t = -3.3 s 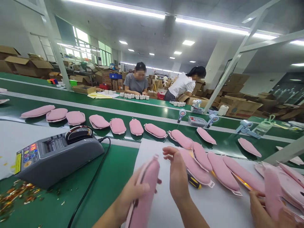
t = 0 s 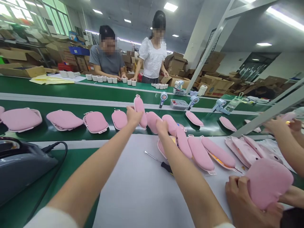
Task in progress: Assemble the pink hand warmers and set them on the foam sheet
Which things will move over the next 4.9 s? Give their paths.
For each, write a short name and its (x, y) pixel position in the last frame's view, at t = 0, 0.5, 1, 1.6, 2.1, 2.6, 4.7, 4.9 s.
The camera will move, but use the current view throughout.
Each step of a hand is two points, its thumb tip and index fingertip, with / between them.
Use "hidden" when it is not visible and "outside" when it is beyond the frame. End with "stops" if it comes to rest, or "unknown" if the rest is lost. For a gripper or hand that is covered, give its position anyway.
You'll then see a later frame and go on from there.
pink hand warmer: (140, 111) (84, 226) outside outside outside outside outside outside
left hand: (141, 110)/(135, 108) (104, 180)/(108, 166) (117, 190)/(122, 171) (122, 177)/(127, 173) (117, 182)/(128, 172) (119, 183)/(128, 171) (120, 181)/(131, 168) (120, 180)/(128, 168)

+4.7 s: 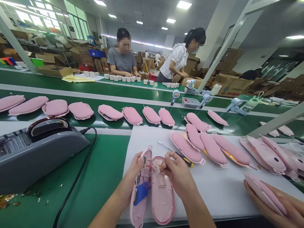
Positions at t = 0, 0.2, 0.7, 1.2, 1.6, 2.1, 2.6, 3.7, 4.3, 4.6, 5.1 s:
pink hand warmer: (152, 189) (151, 189) (152, 190) (154, 186) (154, 186) (147, 170) (143, 177) (150, 176) (146, 174) (150, 171) (148, 171)
left hand: (143, 156)/(149, 151) (143, 155)/(146, 150) (144, 159)/(149, 154) (145, 160)/(149, 153) (145, 156)/(150, 153) (140, 161)/(141, 150) (138, 147)/(140, 146) (136, 165)/(134, 145) (134, 168)/(145, 149) (143, 175)/(151, 170) (141, 165)/(141, 145)
right hand: (166, 154)/(166, 158) (159, 159)/(161, 159) (152, 168)/(147, 173) (152, 169)/(153, 178) (152, 166)/(150, 172) (155, 170)/(158, 157) (151, 193)/(156, 169) (159, 172)/(161, 157) (151, 172)/(154, 155) (152, 169)/(154, 155) (146, 170)/(148, 156)

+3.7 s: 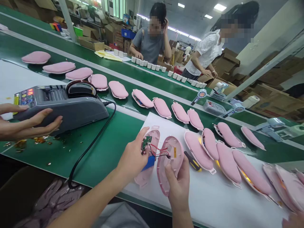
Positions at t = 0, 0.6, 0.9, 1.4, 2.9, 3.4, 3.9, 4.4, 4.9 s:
pink hand warmer: (159, 161) (157, 160) (161, 159) (160, 160) (165, 178) (155, 192) (158, 169) (143, 156) (152, 151)
left hand: (147, 147)/(148, 129) (144, 149)/(159, 136) (153, 158)/(161, 157) (152, 149)/(156, 130) (154, 189)/(162, 144) (166, 143)/(177, 154) (164, 155)/(160, 175) (155, 147)/(156, 155) (149, 153)/(152, 153)
right hand: (169, 161)/(173, 149) (161, 158)/(167, 144) (162, 156)/(167, 144) (157, 155)/(161, 143) (231, 153)/(214, 144) (174, 138)/(164, 156) unknown

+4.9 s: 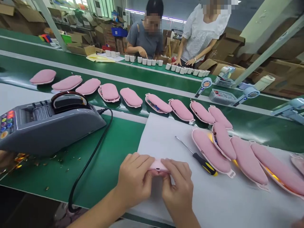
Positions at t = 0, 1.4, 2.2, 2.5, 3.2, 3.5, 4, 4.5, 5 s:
pink hand warmer: (156, 168) (212, 94) (216, 113) stops
pink hand warmer: (181, 110) (166, 100) (149, 190) (156, 197) (156, 201) (161, 213) (157, 210) (158, 204) (159, 201)
left hand: (153, 165)/(157, 165) (158, 101)/(152, 99) (149, 155)/(156, 145) (156, 155)/(160, 145) (150, 157)/(158, 157) (157, 163)/(162, 152) (154, 160)/(160, 149) (153, 159)/(159, 147) (154, 156)/(161, 148)
right hand: (170, 170)/(162, 163) (181, 97)/(179, 94) (170, 169)/(169, 158) (164, 176)/(160, 162) (168, 192)/(152, 191) (163, 176)/(152, 174) (158, 165)/(152, 170) (157, 169)/(156, 177) (158, 172)/(161, 177)

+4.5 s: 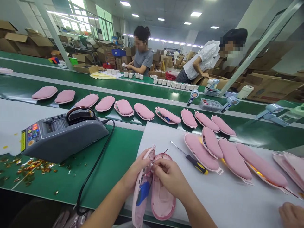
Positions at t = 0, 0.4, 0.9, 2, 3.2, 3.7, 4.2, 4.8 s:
pink hand warmer: (153, 187) (154, 186) (156, 186) (155, 186) (163, 167) (153, 162) (162, 165) (164, 164)
left hand: (150, 157)/(156, 150) (151, 156)/(157, 150) (152, 152)/(156, 147) (149, 158)/(156, 147) (158, 176)/(158, 141) (154, 141)/(154, 141) (162, 149)/(155, 126) (158, 152)/(157, 130)
right hand: (154, 168)/(154, 175) (155, 170)/(157, 174) (159, 155)/(158, 157) (155, 171)/(158, 177) (171, 169)/(173, 154) (159, 170)/(163, 154) (170, 161)/(170, 149) (172, 160)/(173, 147)

